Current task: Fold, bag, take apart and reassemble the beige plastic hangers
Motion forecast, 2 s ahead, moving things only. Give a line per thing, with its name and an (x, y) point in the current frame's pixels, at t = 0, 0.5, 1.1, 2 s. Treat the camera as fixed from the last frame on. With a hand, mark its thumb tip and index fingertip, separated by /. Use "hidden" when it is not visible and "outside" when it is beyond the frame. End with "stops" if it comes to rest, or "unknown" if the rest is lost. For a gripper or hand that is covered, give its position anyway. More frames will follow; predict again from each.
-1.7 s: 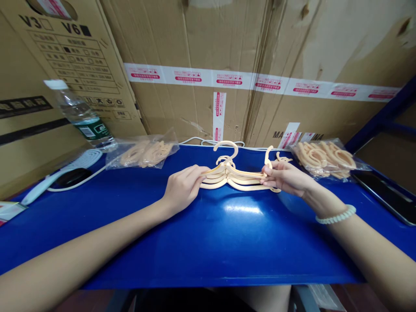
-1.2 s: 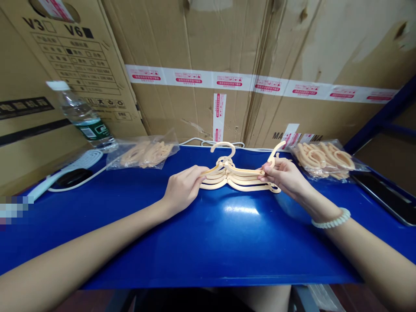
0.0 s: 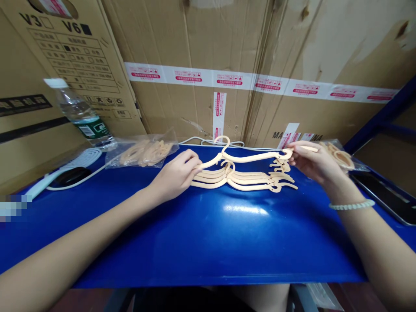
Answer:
beige plastic hanger: (224, 157) (227, 181) (230, 186) (230, 186)
beige hanger end piece: (291, 152) (281, 185) (284, 191) hidden
left hand: (200, 167)/(201, 170) (204, 188)/(202, 189) (207, 192)/(210, 191) (212, 191)/(213, 176)
right hand: (291, 149)/(288, 148) (282, 186)/(284, 185) (301, 164)/(283, 157) (259, 174)/(261, 157)

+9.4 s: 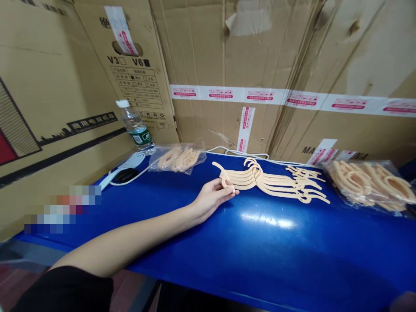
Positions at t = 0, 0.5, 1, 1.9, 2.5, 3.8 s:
beige plastic hanger: (257, 185) (257, 185) (257, 185) (260, 181) (273, 177) (272, 176)
beige hanger end piece: (224, 176) (223, 175) (217, 173) (209, 176) (214, 176) (210, 180)
left hand: (237, 188)/(229, 186) (237, 188)/(229, 186) (232, 184)/(224, 181) (226, 177)/(220, 177) (228, 177)/(222, 182) (228, 181)/(223, 181)

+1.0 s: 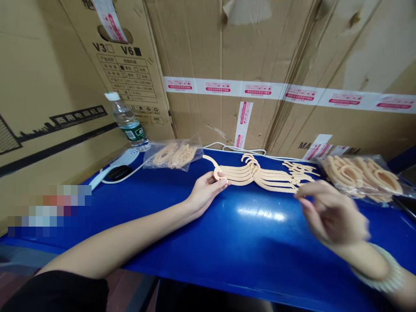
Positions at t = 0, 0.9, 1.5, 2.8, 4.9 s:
beige plastic hanger: (255, 180) (258, 177) (272, 172) (271, 172) (258, 194)
beige hanger end piece: (216, 169) (207, 173) (212, 173) (208, 176) (205, 197)
left hand: (231, 180)/(223, 177) (225, 173)/(219, 173) (228, 173)/(221, 178) (226, 177)/(222, 177) (248, 236)/(252, 222)
right hand: (294, 194)/(303, 206) (278, 188)/(273, 183) (289, 185)/(290, 178) (287, 188)/(291, 181) (415, 219)/outside

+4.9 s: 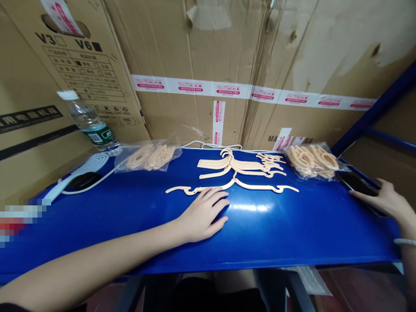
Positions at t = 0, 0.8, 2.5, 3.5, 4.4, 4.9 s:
right hand: (348, 185)/(376, 179) (379, 196)/(381, 186) (388, 181)/(386, 177) (266, 167)/(270, 172) (269, 164)/(275, 173) (277, 160)/(278, 162)

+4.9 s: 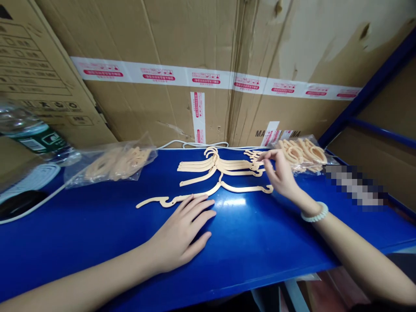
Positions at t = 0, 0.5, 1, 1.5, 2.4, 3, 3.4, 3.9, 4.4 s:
right hand: (266, 158)/(266, 161) (397, 172)/(404, 168) (352, 200)/(366, 184) (352, 200)/(361, 188) (354, 199)/(359, 185) (354, 199)/(360, 187) (355, 198)/(360, 187) (300, 180)/(296, 183) (264, 148)/(269, 153)

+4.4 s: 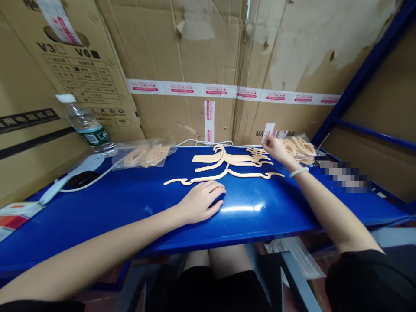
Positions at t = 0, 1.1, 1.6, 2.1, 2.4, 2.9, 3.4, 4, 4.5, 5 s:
beige plastic hanger: (225, 161) (225, 161) (225, 161) (225, 161) (225, 161) (225, 160) (226, 155) (235, 150) stops
beige hanger end piece: hidden hidden (260, 152) (220, 158) (203, 170) (180, 157) (174, 155) (180, 153) stops
left hand: (222, 202)/(227, 195) (222, 200)/(227, 195) (222, 200)/(227, 195) (224, 191)/(226, 181) (211, 168)/(213, 174) (189, 155)/(188, 159) (193, 154)/(188, 156) (193, 154)/(187, 157) (195, 158)/(188, 160) (194, 160)/(189, 160)
right hand: (262, 143)/(266, 146) (260, 153)/(255, 154) (260, 153)/(255, 151) (236, 165)/(229, 158) (224, 188)/(216, 184) (247, 159)/(244, 162) (244, 160)/(246, 160) (246, 156)/(247, 155) stops

